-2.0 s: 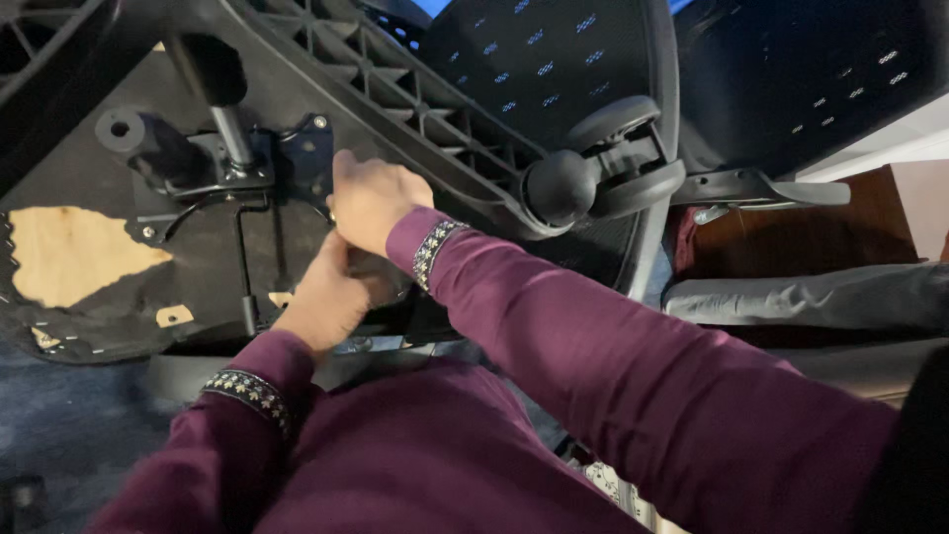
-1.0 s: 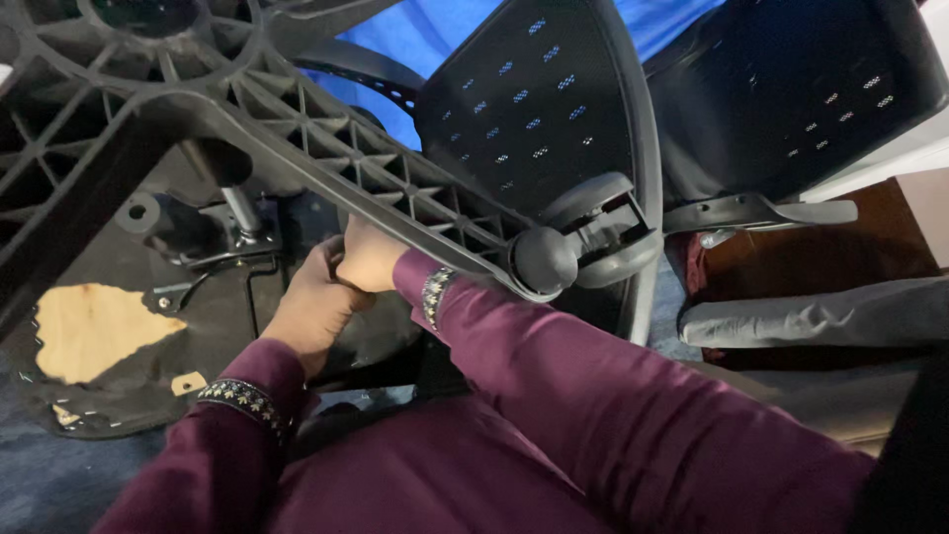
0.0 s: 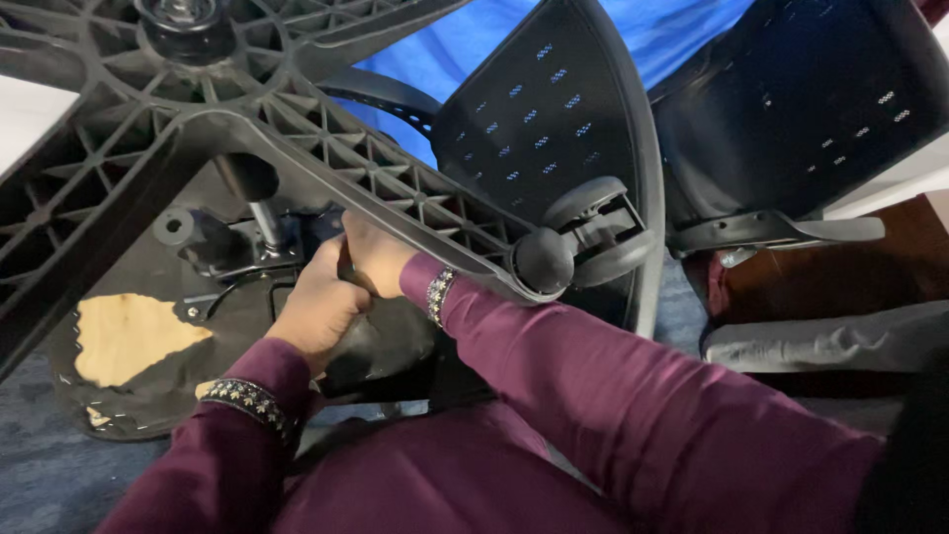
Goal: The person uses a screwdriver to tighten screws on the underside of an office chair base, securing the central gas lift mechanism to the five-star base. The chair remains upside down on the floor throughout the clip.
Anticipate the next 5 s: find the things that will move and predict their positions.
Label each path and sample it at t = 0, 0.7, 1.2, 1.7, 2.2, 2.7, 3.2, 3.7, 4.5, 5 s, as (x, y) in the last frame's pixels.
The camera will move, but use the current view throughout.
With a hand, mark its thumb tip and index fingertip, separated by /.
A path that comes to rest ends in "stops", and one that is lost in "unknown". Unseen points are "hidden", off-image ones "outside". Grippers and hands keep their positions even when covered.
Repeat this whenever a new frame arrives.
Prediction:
teal and grey screwdriver: (344, 263) (344, 261) (349, 255) (359, 244) (354, 238) (351, 229) (353, 240) (355, 247) (352, 255) (348, 256)
left hand: (368, 303)/(367, 240) (363, 296)/(366, 245) (356, 274)/(355, 235) (364, 248)/(367, 227) (349, 240)/(356, 213) (363, 241)/(358, 217) (362, 258)/(355, 214) (362, 264)/(362, 233) (357, 271)/(360, 237) (362, 273)/(363, 241)
right hand: (358, 267)/(366, 248) (358, 259)/(355, 232) (353, 263)/(366, 243) (358, 244)/(357, 222) (350, 238)/(350, 217) (346, 235)/(351, 222) (363, 221)/(359, 217) (371, 248)/(370, 230) (366, 243)/(366, 227) (362, 250)/(360, 234)

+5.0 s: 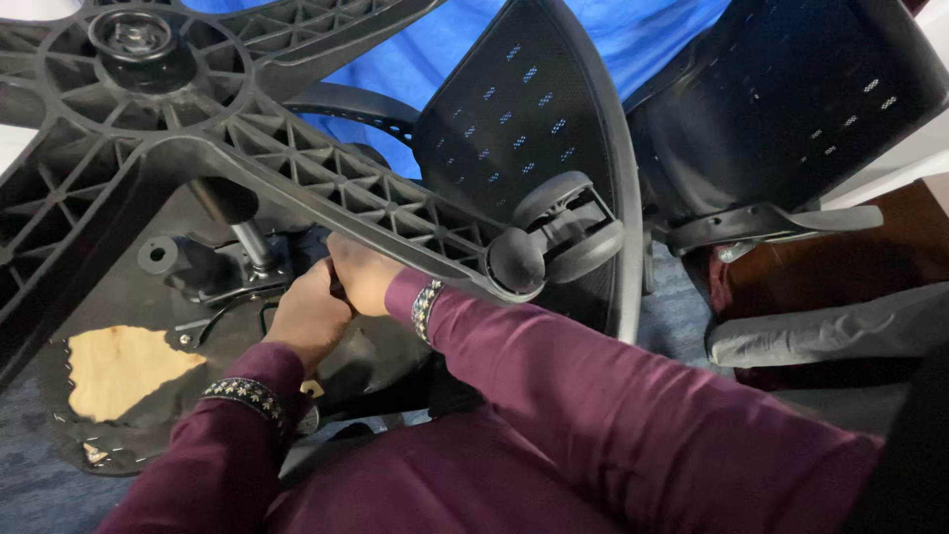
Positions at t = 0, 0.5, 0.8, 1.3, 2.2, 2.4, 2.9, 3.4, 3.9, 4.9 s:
left hand: (350, 298)/(349, 266) (350, 302)/(354, 276) (348, 304)/(353, 268) (344, 302)/(346, 263) (349, 302)/(346, 259) (354, 304)/(348, 268) (353, 301)/(351, 264) (356, 300)/(349, 266) (368, 300)/(358, 261) (377, 314)/(366, 269)

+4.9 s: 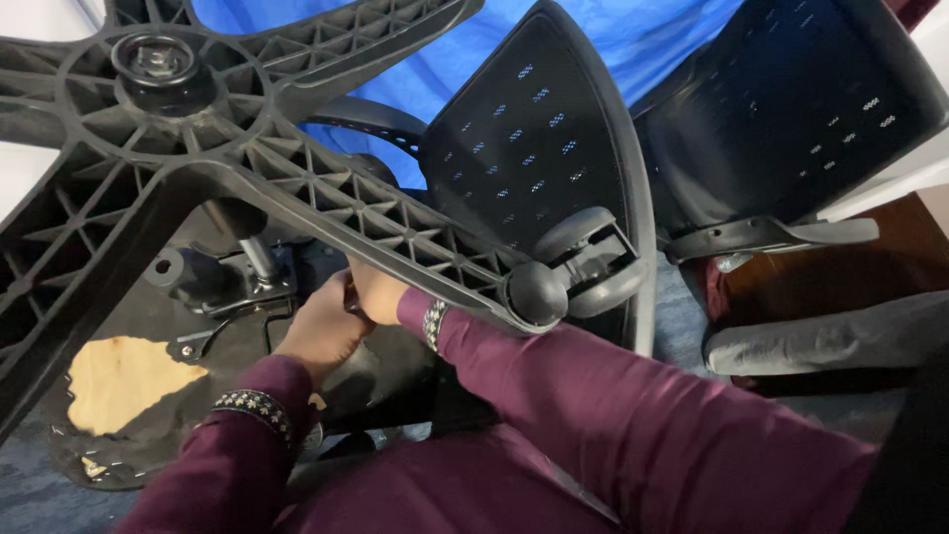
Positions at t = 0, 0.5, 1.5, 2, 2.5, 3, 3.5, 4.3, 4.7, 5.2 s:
right hand: (355, 276)/(354, 266) (358, 281)/(345, 255) (357, 288)/(350, 269) (348, 272)/(350, 262) (346, 272)/(349, 257) (343, 268)/(340, 254) (350, 273)/(348, 263) (349, 266)/(347, 252) (347, 270)/(342, 250) (348, 272)/(339, 245)

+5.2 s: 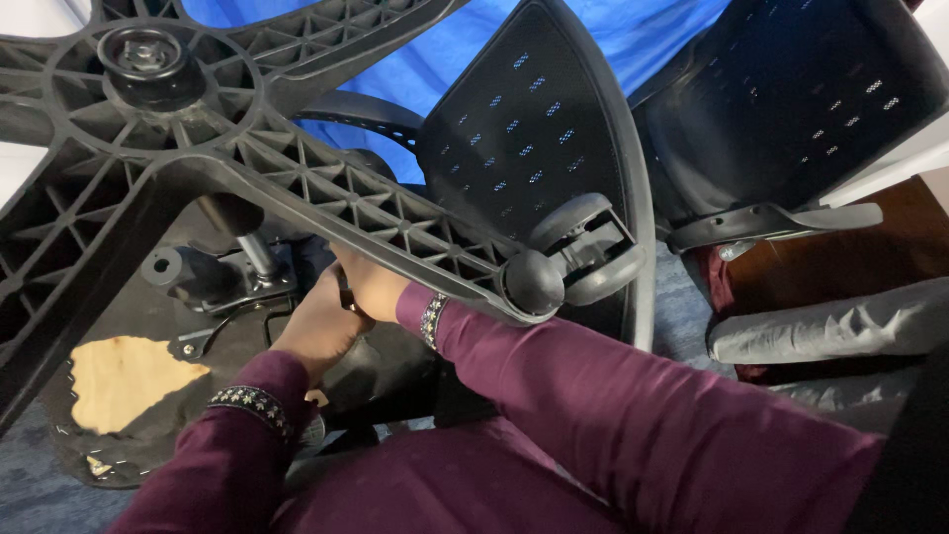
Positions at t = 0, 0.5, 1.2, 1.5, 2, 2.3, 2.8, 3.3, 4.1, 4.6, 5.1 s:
teal and grey screwdriver: (346, 294) (342, 297) (341, 297) (340, 294) (339, 295) (341, 297) (349, 296) (303, 336) hidden hidden hidden
left hand: (380, 317)/(361, 264) (385, 316)/(365, 263) (381, 319)/(367, 272) (381, 313)/(356, 269) (371, 315)/(351, 264) (382, 316)/(355, 265) (372, 319)/(349, 263) (320, 348)/(309, 322) (202, 167)/(153, 171) (182, 206)/(154, 198) (140, 191)/(110, 140)
right hand: (345, 273)/(336, 246) (341, 274)/(338, 270) (347, 285)/(339, 261) (342, 273)/(340, 266) (344, 281)/(340, 259) (345, 286)/(338, 258) (344, 276)/(355, 262) (301, 360)/(288, 319) unknown

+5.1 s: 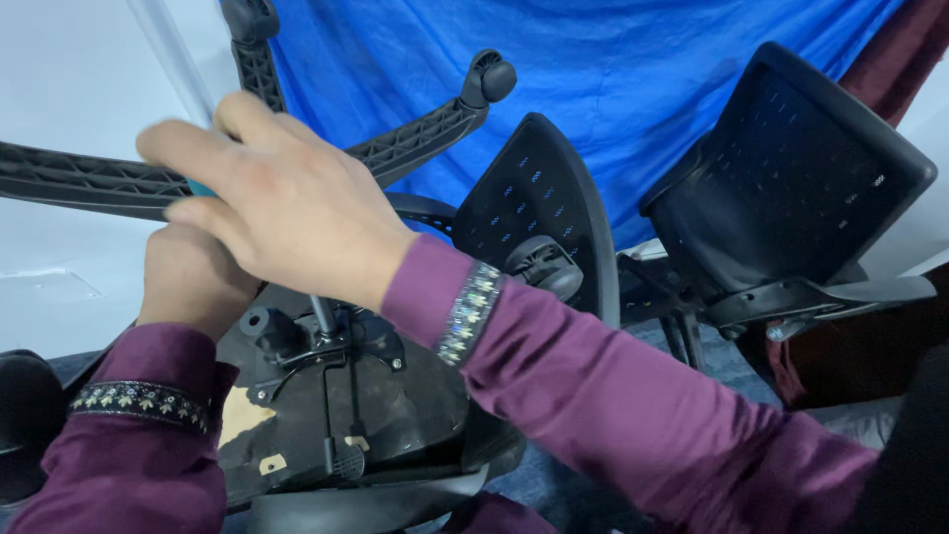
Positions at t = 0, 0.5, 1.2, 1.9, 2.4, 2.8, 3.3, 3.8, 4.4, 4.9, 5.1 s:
teal and grey screwdriver: (203, 182) (209, 181) (198, 193) (183, 157) (185, 166) (187, 182) (192, 183) (195, 180) (192, 188) (250, 144) (256, 151)
left hand: (267, 239)/(258, 215) (272, 235)/(259, 221) (265, 226)/(251, 203) (263, 220)/(251, 210) (260, 218)/(243, 189) (258, 221)/(245, 184) (263, 223)/(249, 202) (257, 221)/(245, 208) (254, 226)/(245, 202) (227, 282)/(182, 241) (229, 284)/(180, 238)
right hand: (182, 215)/(145, 135) (199, 209)/(163, 141) (176, 221)/(148, 158) (174, 212)/(140, 119) (174, 215)/(151, 140) (168, 222)/(164, 155) (176, 225)/(141, 139) (186, 213)/(133, 131) (174, 228)/(140, 144) (221, 102)/(248, 79) (230, 112)/(264, 84)

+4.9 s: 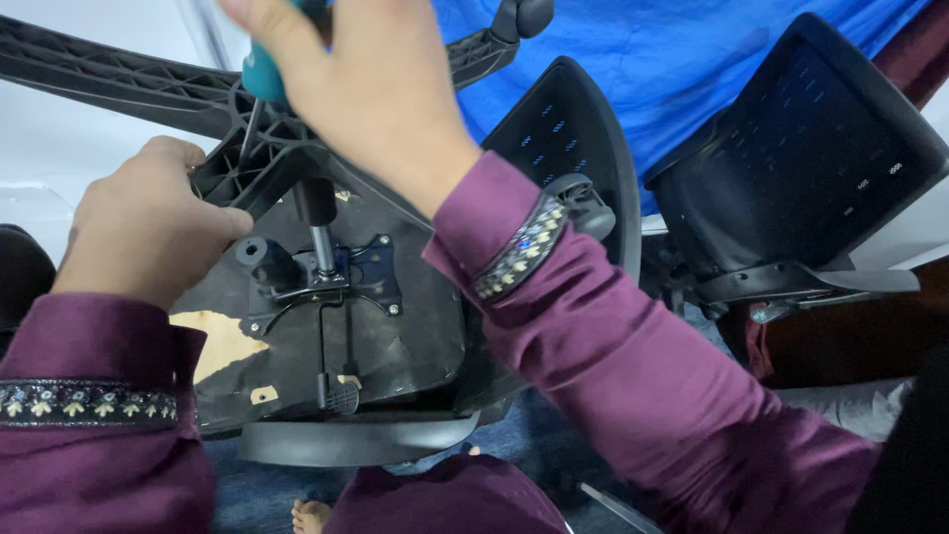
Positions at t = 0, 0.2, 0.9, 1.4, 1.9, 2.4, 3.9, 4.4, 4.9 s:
teal and grey screwdriver: (268, 62) (274, 70) (224, 97) (212, 115) (255, 99) (266, 99) (240, 103) (241, 117) (243, 107)
left hand: (235, 222)/(188, 174) (237, 224)/(187, 171) (275, 180)/(251, 169) (274, 203)/(243, 189) (269, 209)/(248, 189) (271, 207)/(246, 195) (264, 211)/(247, 203) stops
right hand: (238, 5)/outside (249, 17)/outside (192, 68)/outside (157, 93)/(158, 48) (220, 65)/(239, 29) (237, 77)/(221, 8) (232, 96)/(214, 56) (194, 85)/(212, 59) (214, 93)/(246, 37)

